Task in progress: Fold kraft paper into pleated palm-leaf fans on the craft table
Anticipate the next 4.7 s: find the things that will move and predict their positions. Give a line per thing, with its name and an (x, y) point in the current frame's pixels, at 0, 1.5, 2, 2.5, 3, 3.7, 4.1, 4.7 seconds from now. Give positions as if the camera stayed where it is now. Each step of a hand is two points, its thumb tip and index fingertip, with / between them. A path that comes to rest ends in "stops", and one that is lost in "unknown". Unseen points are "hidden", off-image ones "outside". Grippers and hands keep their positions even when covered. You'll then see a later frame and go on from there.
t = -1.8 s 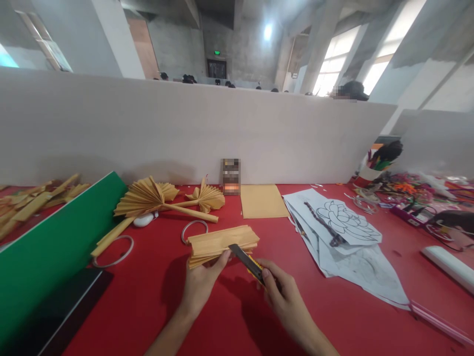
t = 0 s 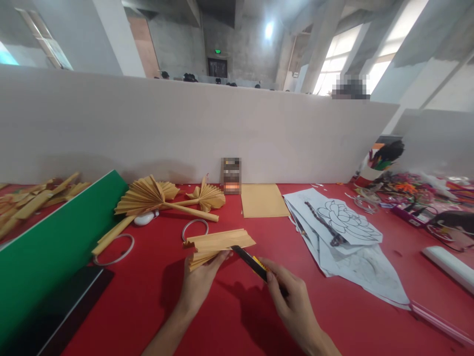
yellow utility knife: (261, 270) (260, 271) (256, 271) (253, 281) (263, 280) (289, 289) stops
right hand: (269, 274)/(259, 263) (268, 273)/(258, 263) (267, 283)/(252, 267) (267, 288)/(250, 278) (253, 263)/(243, 265) (240, 251)/(235, 258) (239, 256)/(237, 263) (248, 242)/(246, 250)

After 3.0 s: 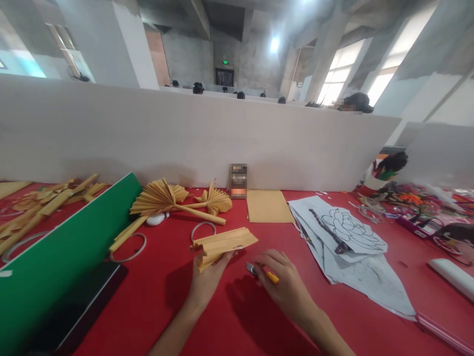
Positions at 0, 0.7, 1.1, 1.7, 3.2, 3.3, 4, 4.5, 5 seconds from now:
pleated kraft paper: (224, 244) (227, 248) (227, 250) (224, 246) (229, 247) stops
yellow utility knife: (273, 278) (299, 285) stops
right hand: (260, 265)/(251, 266) (249, 253)/(243, 259) (247, 257)/(245, 265) (256, 245)/(254, 252) (248, 258)/(243, 262) (248, 257)/(243, 263) (248, 257)/(245, 265) (247, 258)/(243, 265) (245, 260)/(242, 263)

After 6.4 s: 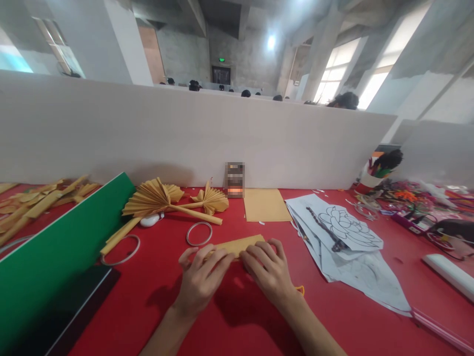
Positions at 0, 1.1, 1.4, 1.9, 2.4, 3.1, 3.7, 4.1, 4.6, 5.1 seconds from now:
pleated kraft paper: (232, 248) (240, 251) (243, 270) (242, 258) (240, 254) (230, 256) (229, 255) (229, 258) (228, 252) (233, 264)
left hand: (224, 258)/(234, 255) (214, 237)/(217, 247) (235, 260)/(240, 255) (235, 262)/(238, 251) (229, 249)/(226, 258) (243, 265)/(244, 249) (239, 273)/(243, 249) (234, 280)/(237, 254) (230, 264)/(231, 249) (231, 261)/(234, 246)
right hand: (250, 257)/(241, 256) (270, 241)/(262, 239) (265, 244)/(257, 242) (253, 244)/(256, 226) (244, 250)/(245, 236) (240, 256)/(238, 250) (244, 256)/(243, 254) (243, 253)/(242, 259) (245, 253)/(247, 257) (238, 260)/(234, 253)

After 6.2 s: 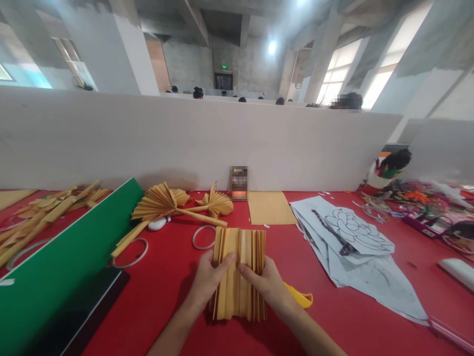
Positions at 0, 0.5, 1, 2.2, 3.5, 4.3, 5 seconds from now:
pleated kraft paper: (238, 274) (242, 277) (243, 283) (241, 278) (241, 281) (237, 279) (238, 284)
left hand: (236, 252)/(232, 253) (236, 251)/(242, 251) (242, 260)/(247, 259) (234, 250)/(238, 248) (238, 254)/(236, 248) (228, 246)/(228, 250) (228, 245)/(235, 247)
right hand: (239, 264)/(236, 260) (247, 256)/(240, 249) (247, 257)/(243, 245) (253, 250)/(244, 252) (249, 253)/(244, 251) (241, 263)/(240, 259) (244, 261)/(240, 257)

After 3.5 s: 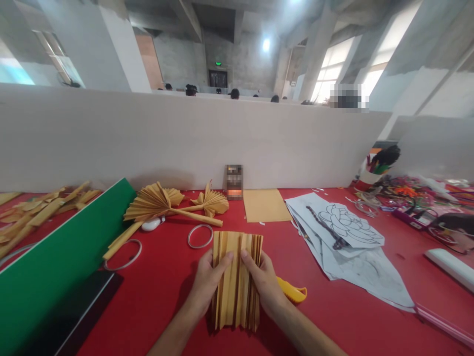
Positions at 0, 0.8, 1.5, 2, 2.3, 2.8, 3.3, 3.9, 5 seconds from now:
pleated kraft paper: (236, 279) (232, 277) (234, 282) (235, 284) (232, 290) (232, 294) (232, 293) (230, 301) (223, 280)
left hand: (234, 252)/(231, 247) (223, 244)/(223, 249) (223, 244)/(230, 245) (224, 248)/(231, 245) (227, 251)/(232, 245) (232, 250)/(240, 252) (230, 249)/(236, 248) (236, 254)/(245, 258) (214, 243)/(223, 253)
right hand: (243, 251)/(240, 249) (236, 260)/(235, 257) (239, 258)/(236, 255) (233, 262)/(230, 259) (231, 265)/(228, 263) (226, 267)/(226, 266) (225, 267)/(224, 266) (232, 262)/(220, 274) (226, 269)/(219, 273)

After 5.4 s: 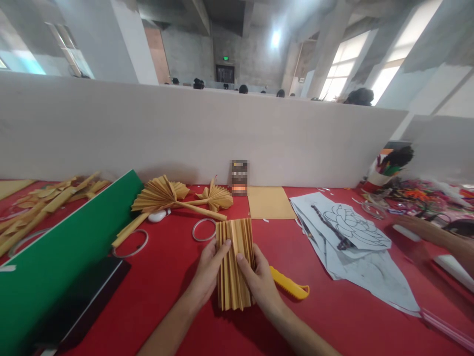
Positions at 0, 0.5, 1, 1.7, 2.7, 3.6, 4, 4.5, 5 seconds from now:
pleated kraft paper: (235, 265) (234, 266) (235, 267) (228, 267) (229, 273) (225, 273) (217, 256) (248, 245) (240, 278)
left hand: (233, 240)/(234, 235) (233, 241)/(236, 238) (234, 243)/(236, 239) (233, 244)/(232, 243) (239, 248)/(242, 248) (228, 240)/(240, 252) (207, 227)/(217, 234) (238, 254)/(239, 253) (251, 258)/(253, 272)
right hand: (239, 253)/(238, 246) (234, 255)/(235, 250) (239, 255)/(235, 246) (235, 257)/(234, 262) (234, 259)/(235, 264) (220, 279)/(220, 276) (227, 266)/(229, 281) (268, 230)/(269, 239) (246, 246)/(249, 259)

